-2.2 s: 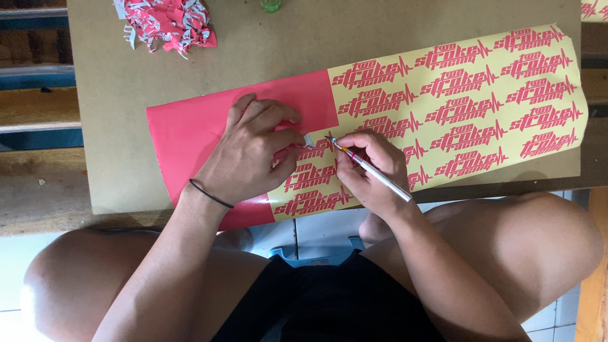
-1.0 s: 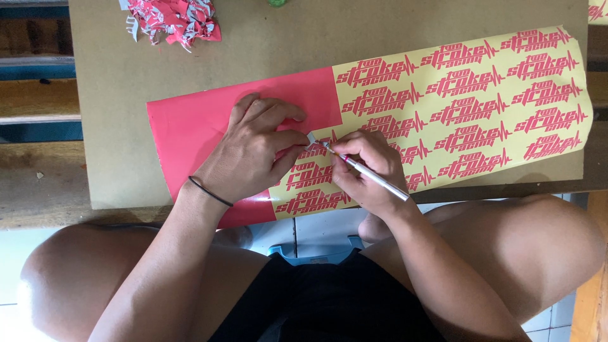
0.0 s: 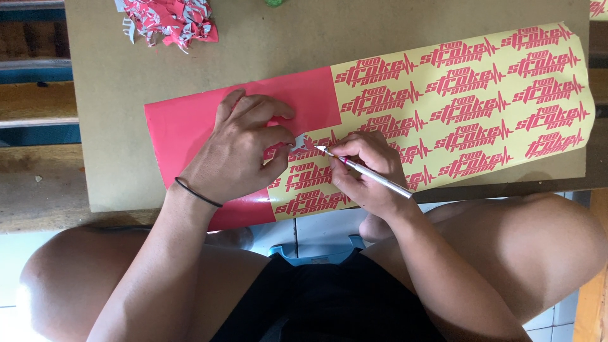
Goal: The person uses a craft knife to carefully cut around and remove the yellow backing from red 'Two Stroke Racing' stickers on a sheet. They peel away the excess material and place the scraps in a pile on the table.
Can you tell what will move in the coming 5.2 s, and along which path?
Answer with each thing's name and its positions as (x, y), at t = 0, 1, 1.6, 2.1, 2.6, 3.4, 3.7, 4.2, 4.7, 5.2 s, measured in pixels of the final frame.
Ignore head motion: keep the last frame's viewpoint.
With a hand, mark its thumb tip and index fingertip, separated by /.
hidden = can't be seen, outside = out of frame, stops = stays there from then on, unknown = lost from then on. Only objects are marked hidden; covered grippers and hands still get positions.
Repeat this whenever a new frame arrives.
silver craft knife: (366, 171) (361, 165) (358, 166) (358, 166) (360, 167) (363, 168) (400, 145) (365, 172) (370, 170) (364, 174)
red and yellow sticker sheet: (374, 128) (374, 128) (374, 128) (374, 128) (374, 128) (374, 128) (389, 126) stops
strip of excess red vinyl: (300, 143) (304, 138) (304, 138) (299, 140) (294, 143) (280, 143) (289, 144) (286, 142) (290, 141) (286, 143)
left hand: (287, 154)/(286, 148) (293, 140)/(296, 140) (294, 139)/(297, 139) (287, 140)/(290, 143) (279, 141)/(283, 144) (263, 139)/(267, 141) (274, 138)/(279, 140) (270, 133)/(271, 138) (282, 132)/(291, 132) (279, 136)/(286, 142)
right hand: (330, 161)/(336, 157) (329, 146)/(333, 140) (326, 149)/(330, 143) (326, 149)/(329, 143) (328, 149)/(332, 144) (330, 151)/(333, 144) (361, 129)/(365, 120) (330, 154)/(334, 149) (331, 153)/(337, 147) (330, 157)/(331, 148)

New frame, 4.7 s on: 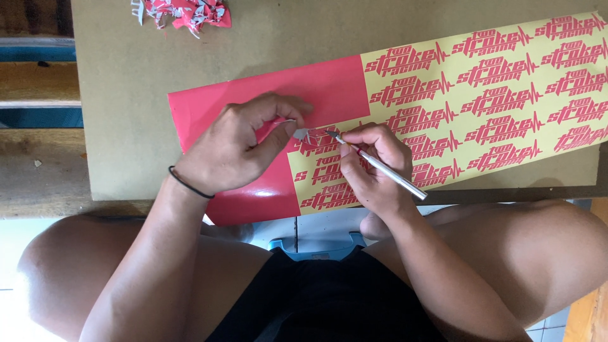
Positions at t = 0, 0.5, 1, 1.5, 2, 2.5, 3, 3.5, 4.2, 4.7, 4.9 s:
silver craft knife: (379, 165) (373, 169) (372, 171) (369, 171) (366, 168) (360, 169) (356, 166) (352, 165) (366, 165) (371, 162) (373, 162)
strip of excess red vinyl: (300, 134) (295, 137) (290, 135) (280, 118) (276, 98) (273, 97) (270, 99) (272, 112) (286, 114) (282, 114) (275, 115)
left hand: (292, 125)/(302, 125) (289, 129)/(295, 136) (281, 127)/(290, 131) (272, 103)/(281, 111) (263, 81)/(271, 83) (258, 77)/(266, 79) (253, 73)/(262, 77) (259, 78)/(265, 81) (283, 82)/(292, 99) (274, 77)/(280, 92) (271, 79)/(276, 92)
right hand: (340, 147)/(346, 141) (338, 151)/(340, 142) (335, 158)/(338, 149) (332, 160)/(334, 151) (332, 156)/(338, 144) (329, 154)/(336, 149) (325, 157)/(328, 145) (320, 160)/(323, 146) (334, 162)/(332, 146) (338, 157)/(337, 138) (339, 158)/(338, 139)

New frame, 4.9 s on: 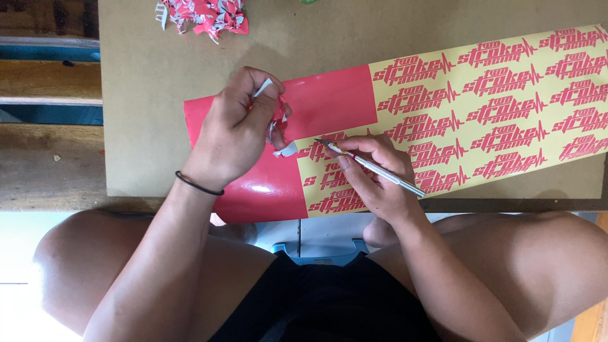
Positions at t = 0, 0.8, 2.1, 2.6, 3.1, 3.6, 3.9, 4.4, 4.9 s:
silver craft knife: (372, 167) (390, 168) (266, 74) (257, 22) (252, 11) (262, 36) (380, 103) (361, 183) (353, 185)
strip of excess red vinyl: (278, 121) outside hidden hidden hidden hidden hidden hidden hidden
left hand: (275, 87)/(279, 100) outside (226, 45)/outside (204, 49)/outside (203, 39)/(177, 9) (208, 39)/(197, 43) (228, 35)/(211, 67) (299, 162)/(299, 146) (300, 161)/(298, 142)
right hand: (339, 163)/(338, 145) (354, 162)/(350, 146) (232, 62)/(228, 59) (245, 8)/(252, 16) outside (235, 19)/(228, 15) (355, 82)/(348, 54) (330, 170)/(334, 159) (321, 163)/(327, 161)

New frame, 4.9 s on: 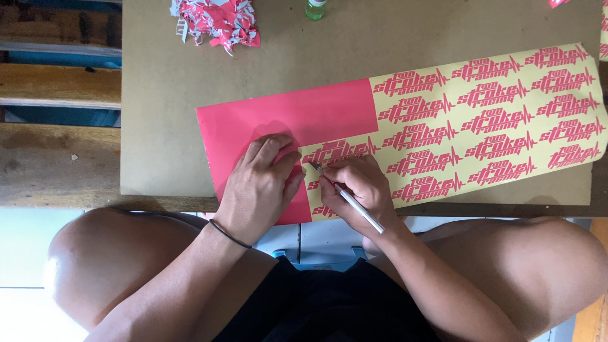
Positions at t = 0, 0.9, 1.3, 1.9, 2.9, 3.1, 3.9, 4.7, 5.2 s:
silver craft knife: (349, 199) (373, 187) (399, 187) (373, 185) (392, 182) (379, 183) stops
left hand: (298, 174)/(297, 156) (303, 157)/(298, 160) (319, 181)/(311, 154) (328, 161)/(324, 143) (326, 150)/(325, 150) (334, 153)/(331, 146) (330, 157)/(333, 144) stops
right hand: (319, 176)/(324, 175) (343, 181)/(342, 176) (370, 173)/(373, 157) (341, 167)/(349, 165) (359, 168)/(362, 165) (350, 165)/(357, 161) stops

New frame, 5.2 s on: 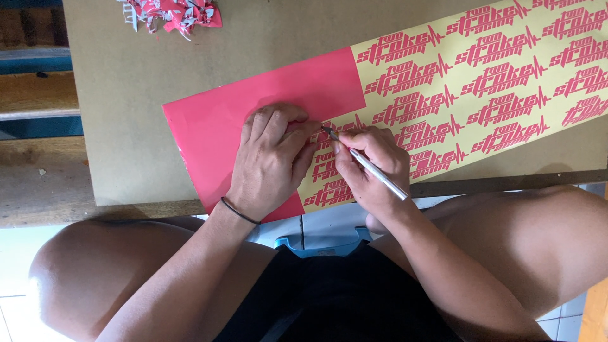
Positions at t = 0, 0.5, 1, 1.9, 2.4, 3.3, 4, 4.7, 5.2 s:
left hand: (312, 144)/(315, 128) (311, 147)/(312, 130) (307, 138)/(305, 130) (306, 139)/(305, 130) (308, 143)/(312, 128) (313, 147)/(308, 127) (318, 153)/(320, 129) (316, 152)/(320, 127) (304, 156)/(302, 145)
right hand: (337, 146)/(342, 143) (342, 151)/(344, 147) (331, 151)/(336, 148) (331, 149)/(335, 147) (339, 146)/(339, 141) (342, 150)/(349, 148) (339, 149)/(347, 145) (344, 149)/(348, 145) (326, 160)/(331, 157)

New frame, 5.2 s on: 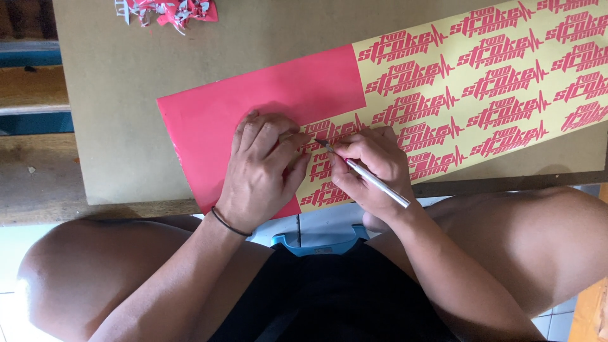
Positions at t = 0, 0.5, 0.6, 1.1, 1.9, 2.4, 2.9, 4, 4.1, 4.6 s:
silver craft knife: (366, 174) (377, 171) (369, 172) (371, 166) (377, 180) (366, 185) (370, 181) (386, 178) (389, 181) (398, 182)
left hand: (306, 153)/(305, 142) (302, 141)/(300, 144) (303, 143)/(300, 143) (302, 147)/(305, 142) (303, 139)/(301, 142) (315, 147)/(312, 140) (312, 148)/(314, 137) (332, 150)/(340, 131) (331, 150)/(336, 133) (273, 119)/(268, 121)
right hand: (329, 157)/(335, 154) (340, 159)/(344, 157) (338, 158)/(340, 156) (336, 158)/(338, 155) (341, 162)/(347, 154) (332, 160)/(341, 159) (338, 158)/(342, 156) (357, 152)/(362, 147) (357, 156)/(361, 152) (357, 156)/(372, 145)

